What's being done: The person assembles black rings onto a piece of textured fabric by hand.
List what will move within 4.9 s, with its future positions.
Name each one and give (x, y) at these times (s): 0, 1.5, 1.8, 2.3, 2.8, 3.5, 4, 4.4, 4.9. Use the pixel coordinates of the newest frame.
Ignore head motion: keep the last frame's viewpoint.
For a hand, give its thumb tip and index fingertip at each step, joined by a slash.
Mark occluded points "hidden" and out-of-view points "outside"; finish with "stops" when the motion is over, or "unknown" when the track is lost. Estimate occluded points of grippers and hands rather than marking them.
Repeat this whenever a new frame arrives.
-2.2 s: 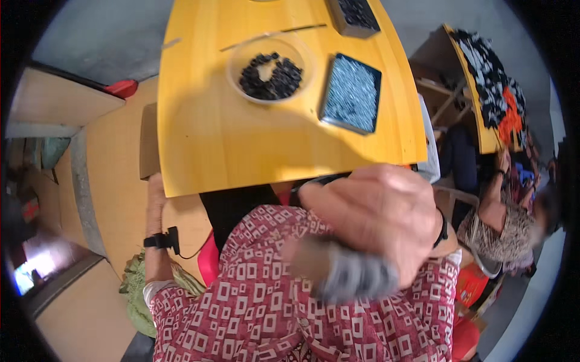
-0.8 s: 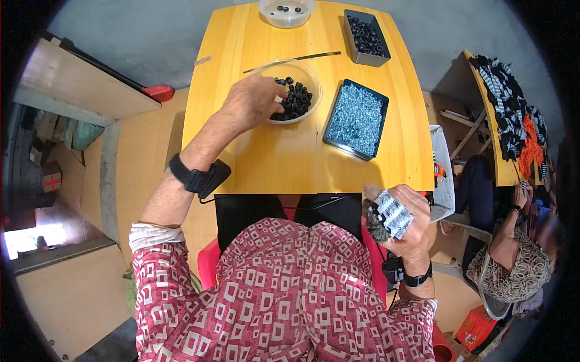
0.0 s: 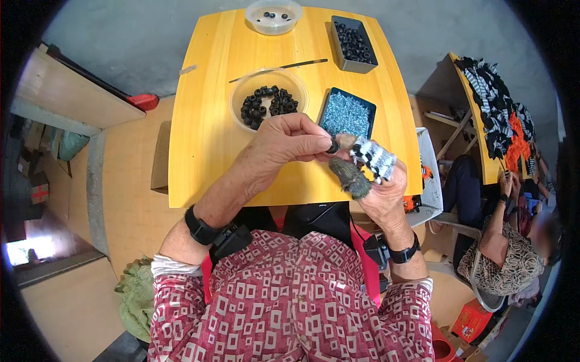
black plastic ring: (332, 146) (341, 161) (327, 157) (323, 157) (325, 158) (325, 156) (320, 155) (317, 155) (314, 155)
left hand: (327, 139)/(324, 141) (336, 167)/(338, 158) (322, 156)/(326, 150) (318, 155)/(322, 152) (319, 157)/(324, 152) (319, 157)/(324, 150) (315, 156)/(319, 149) (312, 156)/(316, 149) (309, 155)/(312, 150)
right hand: (339, 167)/(344, 144) (345, 174)/(350, 163) (364, 154)/(364, 148) (361, 135)/(358, 127) (365, 130)/(361, 117) (366, 132)/(364, 117) (367, 132)/(364, 119) (366, 144)/(356, 135) (361, 139)/(356, 133)

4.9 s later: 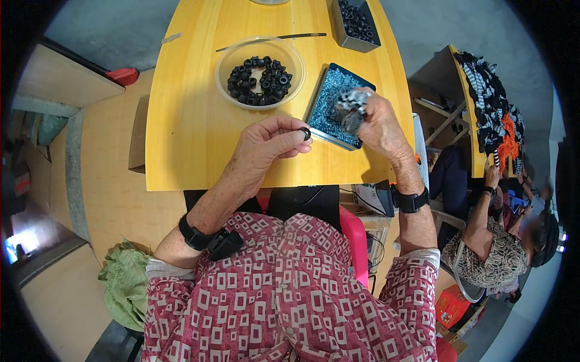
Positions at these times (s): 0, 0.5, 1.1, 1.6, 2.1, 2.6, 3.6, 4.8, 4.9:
black plastic ring: (304, 133) (323, 123) (332, 133) (337, 138) (341, 141) (339, 143) (332, 143) (286, 131) (286, 131)
left hand: (299, 134)/(303, 127) (320, 127)/(323, 117) (326, 134)/(330, 123) (334, 145)/(336, 131) (336, 146)/(341, 133) (333, 147)/(338, 136) (327, 146)/(333, 137) (275, 130)/(285, 125) unknown
right hand: (354, 119)/(349, 113) (346, 125)/(348, 112) (350, 142)/(357, 123) (348, 150)/(360, 130) (352, 156)/(364, 135) (343, 161)/(353, 143) (338, 165)/(346, 150) (293, 72)/(283, 63) (292, 72)/(282, 62)

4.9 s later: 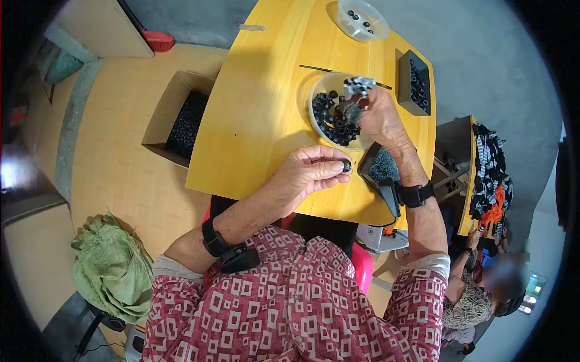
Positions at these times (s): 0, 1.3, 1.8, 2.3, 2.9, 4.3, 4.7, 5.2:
black plastic ring: (347, 167) (366, 173) (381, 182) (385, 183) (379, 180) (381, 189) stops
small black plastic insert ring: hidden (380, 175) (389, 182) (391, 184) (386, 183) (389, 191) stops
right hand: (354, 111)/(348, 99) (381, 188)/(388, 174) (385, 195)/(395, 179) (390, 195)/(400, 184) (393, 200)/(398, 189) (392, 204)/(398, 194) (390, 206)/(398, 195) (391, 209)/(398, 199)

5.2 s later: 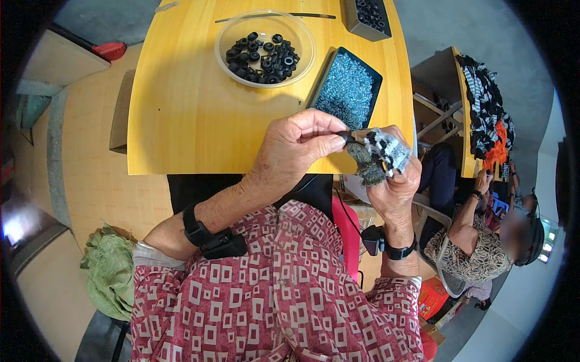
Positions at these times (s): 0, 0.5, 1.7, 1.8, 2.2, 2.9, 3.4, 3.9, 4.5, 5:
black plastic ring: (343, 138) (336, 146) (337, 133) (338, 133) (340, 138) hidden hidden hidden (359, 153) (352, 160)
small black plastic insert ring: (352, 139) hidden hidden hidden hidden hidden hidden hidden (362, 153) (354, 160)
left hand: (339, 142)/(341, 133) (333, 150)/(335, 140) (329, 133)/(331, 129) (330, 131)/(332, 129) (334, 135)/(334, 135) (336, 136)/(337, 134) (338, 137)/(339, 134) (350, 134)/(351, 131) (353, 153)/(359, 140) (345, 158)/(349, 146)
right hand: (361, 157)/(364, 144) (358, 172)/(361, 158) (337, 152)/(345, 141) (334, 149)/(347, 136) (335, 149)/(350, 134) (332, 151)/(343, 136) (327, 152)/(344, 134) (341, 148)/(360, 131) (352, 160)/(371, 154) (344, 168)/(358, 161)

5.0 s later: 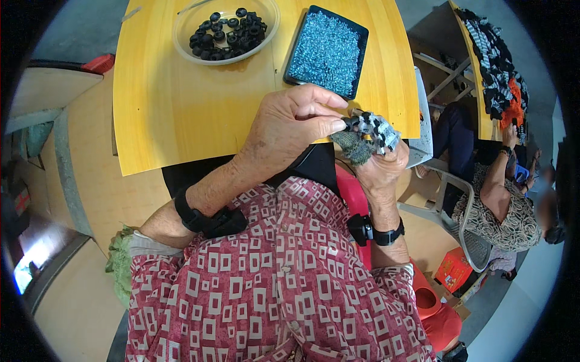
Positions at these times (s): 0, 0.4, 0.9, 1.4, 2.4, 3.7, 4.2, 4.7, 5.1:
black plastic ring: (346, 124) (342, 128) (343, 125) (335, 116) (318, 96) (323, 109) (322, 115) stops
small black plastic insert ring: (352, 124) (347, 131) (347, 125) (342, 116) (331, 97) (334, 112) (331, 117) stops
left hand: (338, 122)/(341, 109) (336, 126)/(340, 104) (333, 124)/(341, 95) (327, 134)/(334, 111) (311, 96)/(317, 85) (314, 108)/(321, 97) (315, 115)/(319, 104) stops
right hand: (341, 134)/(356, 125) (339, 138)/(352, 127) (341, 138)/(353, 125) (340, 155)/(337, 139) (334, 119)/(345, 100) (342, 130)/(348, 113) (344, 135)/(345, 120) (343, 132)/(344, 114) (343, 130)/(339, 120)

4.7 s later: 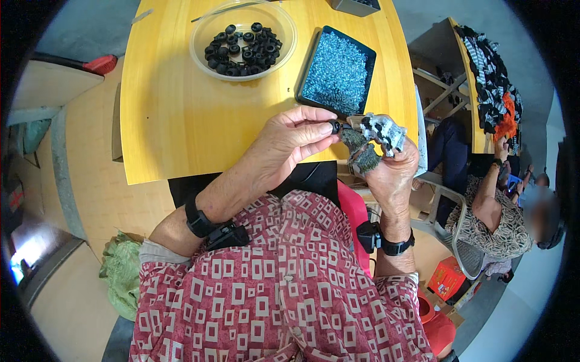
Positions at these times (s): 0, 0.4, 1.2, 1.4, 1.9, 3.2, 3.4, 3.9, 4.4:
black plastic ring: (333, 128) (333, 127) (328, 138) (334, 132) (333, 140) (347, 149) hidden hidden hidden
small black plastic insert ring: (343, 127) (341, 127) (341, 131) (340, 133) hidden (350, 152) hidden hidden hidden
left hand: (325, 125)/(331, 117) (327, 126)/(330, 117) (325, 138)/(327, 129) (329, 134)/(333, 125) (330, 143)/(333, 126) (348, 147)/(342, 102) (344, 146)/(339, 101) (319, 157)/(326, 132) (323, 162)/(327, 122)
right hand: (354, 143)/(356, 127) (353, 142)/(351, 132) (353, 159)/(348, 145) (353, 153)/(353, 136) (357, 151)/(347, 142) (341, 167)/(348, 147) (340, 166)/(348, 153) (335, 173)/(336, 157) (336, 175)/(344, 166)

